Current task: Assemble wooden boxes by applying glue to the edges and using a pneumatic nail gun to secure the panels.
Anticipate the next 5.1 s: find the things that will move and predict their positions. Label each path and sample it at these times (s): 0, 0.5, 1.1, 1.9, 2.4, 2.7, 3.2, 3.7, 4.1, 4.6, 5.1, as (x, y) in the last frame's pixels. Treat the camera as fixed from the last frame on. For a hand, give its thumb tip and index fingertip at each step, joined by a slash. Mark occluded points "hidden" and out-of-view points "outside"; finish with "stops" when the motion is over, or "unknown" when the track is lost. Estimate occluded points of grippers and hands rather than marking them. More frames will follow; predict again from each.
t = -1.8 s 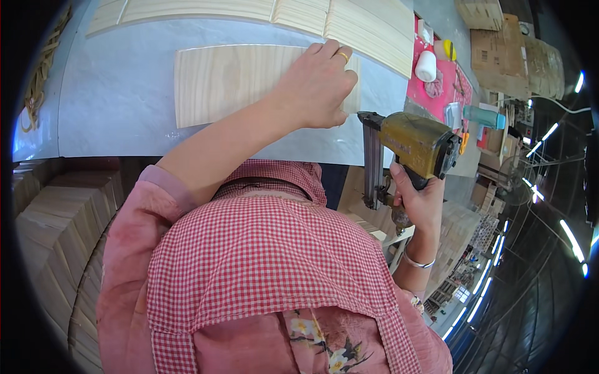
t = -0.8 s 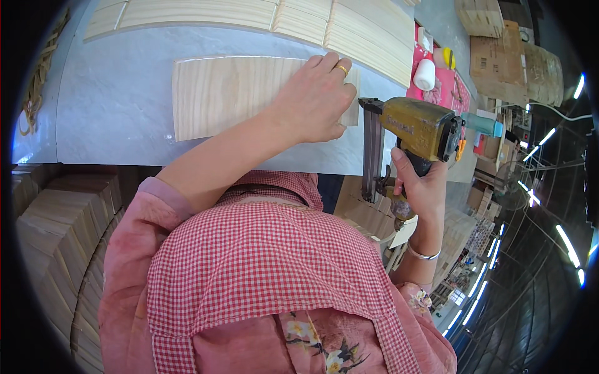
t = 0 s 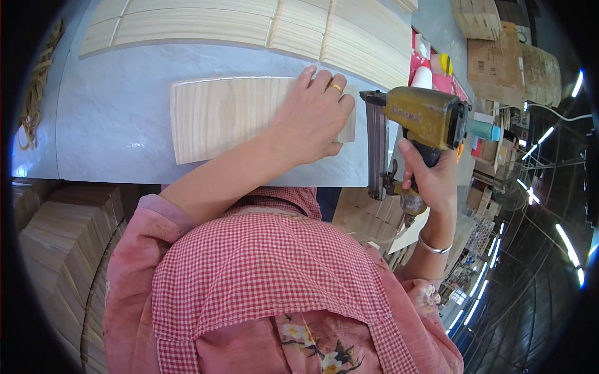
yellow pneumatic nail gun: (416, 128) (410, 115) (409, 140) (385, 155) (390, 152) (342, 157) (336, 157) (330, 122) (327, 112) (341, 70) (339, 74)
wooden box with bottom panel: (262, 117) (262, 117) (267, 112) (299, 93) (287, 95) (283, 92) (284, 92) (279, 84) (279, 83) (279, 92) (278, 91)
left hand: (335, 134)/(337, 106) (334, 137)/(337, 105) (211, 140)/(215, 73) (260, 111)/(271, 55) (239, 119)/(257, 51) (237, 124)/(258, 58) (244, 122)/(264, 53) (246, 127)/(249, 41) (250, 127)/(241, 41) (252, 133)/(230, 55) (252, 123)/(225, 57)
right hand: (404, 144)/(407, 147) (399, 130)/(404, 135) (400, 156)/(406, 154) (369, 176)/(377, 171) (372, 175)/(381, 171) (324, 185)/(338, 170) (311, 191)/(326, 179) (310, 166)/(330, 133) (305, 159)/(324, 125) (326, 112)/(343, 84) (321, 108)/(338, 97)

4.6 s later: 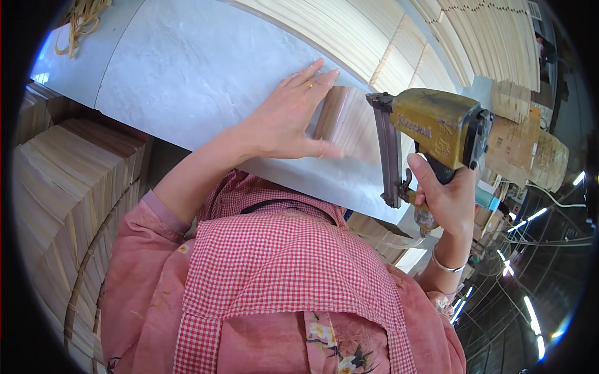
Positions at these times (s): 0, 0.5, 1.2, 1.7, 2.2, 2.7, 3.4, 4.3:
yellow pneumatic nail gun: (429, 136) (427, 134) (434, 124) (456, 150) (455, 162) (458, 154) (457, 186) hidden
wooden box with bottom panel: (367, 126) (368, 126) (369, 129) (374, 131) (369, 128) (369, 131) (392, 130) (183, 269)
left hand: (326, 148)/(335, 74) (333, 142)/(332, 73) (332, 146)/(334, 71) (326, 134)/(318, 68) (365, 156)/(384, 129) (368, 156)/(379, 132) (363, 157)/(374, 105) (187, 279)/(188, 268)
right hand: (410, 162)/(423, 144) (408, 158)/(415, 151) (417, 151)/(426, 142) (437, 167)/(446, 156) (434, 173)/(437, 168) (434, 167)/(437, 159) (439, 194)/(447, 187) (434, 112)/(436, 107)

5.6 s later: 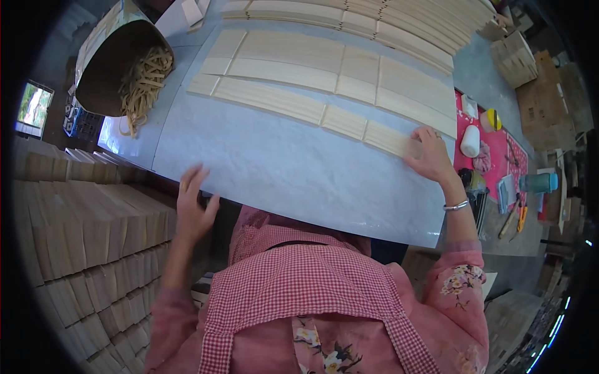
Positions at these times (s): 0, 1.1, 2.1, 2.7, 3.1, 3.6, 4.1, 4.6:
grooved wooden strip that folds into a frame: (307, 108) (307, 144) (302, 158) (298, 160) (283, 170) (281, 173) (291, 160) (305, 160)
tan rubber band: hidden hidden hidden hidden hidden (173, 78) (257, 92) (265, 132)
left hand: (210, 193)/(208, 168) (250, 127)/(255, 117) (258, 171)/(253, 132) (259, 185)/(254, 133) (264, 186)/(258, 138) (266, 192)/(266, 141) (264, 186)/(256, 132) (263, 184)/(255, 131)
right hand: (413, 151)/(417, 137) (339, 173)/(339, 163) (317, 181)/(324, 176) (265, 189)/(245, 180) (225, 142)/(213, 131) (175, 84)/(175, 79) (255, 92)/(257, 93) (262, 175)/(264, 166)

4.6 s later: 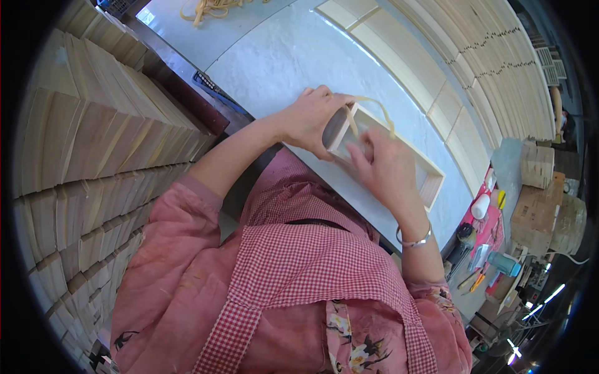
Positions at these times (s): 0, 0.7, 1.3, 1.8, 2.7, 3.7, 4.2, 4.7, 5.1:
grooved wooden strip that folds into a frame: (386, 156) (385, 156) (377, 152) (385, 159) (403, 164) stops
tan rubber band: (371, 112) (334, 119) (365, 125) stops
white glue bottle with red nozzle: (481, 206) (481, 206) (481, 206) (481, 206) (480, 199) (407, 188) (410, 171) (425, 155) (446, 186)
left hand: (328, 153)/(352, 101) (317, 149)/(343, 97) (313, 144)/(336, 105) (315, 149)/(327, 122) (332, 115)/(336, 112) (344, 150)/(351, 133) stops
right hand: (352, 151)/(356, 142) (433, 206)/(446, 186) (420, 176)/(434, 159) (433, 198)/(439, 189) (474, 198)/(480, 209) (403, 197)/(429, 181) (408, 175)/(428, 167) (425, 155)/(442, 155) (449, 185)/(459, 189)

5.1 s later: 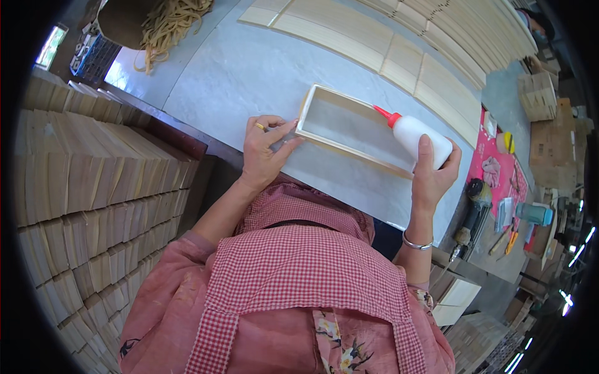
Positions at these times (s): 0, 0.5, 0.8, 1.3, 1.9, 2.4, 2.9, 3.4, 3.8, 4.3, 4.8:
white glue bottle with red nozzle: (418, 139) (455, 169) (463, 178) (453, 212) (356, 156) (407, 184) (447, 212) (486, 188) (486, 144) (488, 156) (488, 156)
thin rectangular wooden panel: hidden hidden hidden hidden hidden hidden hidden hidden (463, 282) (465, 294) (489, 288)
left hand: (296, 142)/(296, 122) (293, 141)/(292, 118) (291, 140)/(290, 118) (291, 139)/(289, 122) (300, 162)/(305, 145) (299, 165)/(304, 147) (296, 166)/(300, 148) (283, 168)/(289, 152) (246, 147)/(256, 141) (216, 89)/(218, 76) (197, 94)/(200, 82)
right hand: (422, 137)/(440, 139) (459, 167)/(469, 172) (468, 177)/(475, 182) (461, 214)/(469, 215) (361, 157)/(383, 146) (412, 184)/(428, 179) (453, 214)/(462, 213) (481, 194)/(489, 202) (479, 138)/(483, 150) (464, 278)/(458, 295) (480, 278)/(473, 298)

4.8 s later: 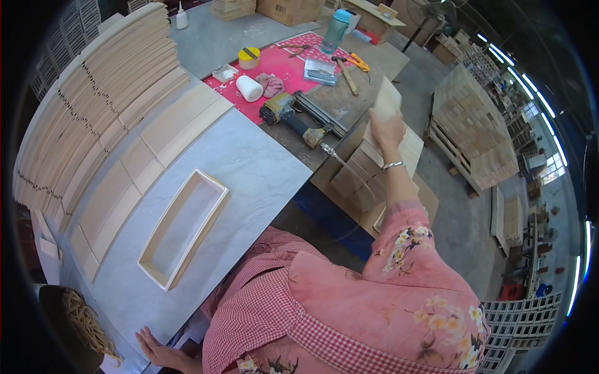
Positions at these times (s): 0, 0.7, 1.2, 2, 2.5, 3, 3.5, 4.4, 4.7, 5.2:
grooved wooden strip that folds into a frame: (183, 228) (183, 228) (183, 228) (183, 228) (183, 228) (183, 228) (201, 246) (201, 235) (186, 239) (187, 240)
thin rectangular wooden panel: (387, 105) (164, 279) (169, 245) (176, 241) (182, 231) (181, 232) (183, 231) (187, 219) (176, 229) (178, 228)
left hand: (143, 338)/(135, 332) (159, 319)/(157, 308) (177, 295)/(165, 291) (174, 294)/(164, 292) (174, 296)/(165, 292) (170, 300)/(162, 295) (161, 297)/(160, 292) (176, 251)/(159, 246) (216, 221)/(196, 214) (218, 219)/(200, 213)
right hand: (373, 114)/(395, 121) (207, 247)/(159, 231) (213, 206)/(169, 191) (221, 205)/(179, 192) (228, 186)/(210, 174) (237, 190)/(236, 188) (232, 191)/(235, 193) (207, 180)/(207, 176) (201, 185)/(202, 181) (204, 183)/(204, 180)

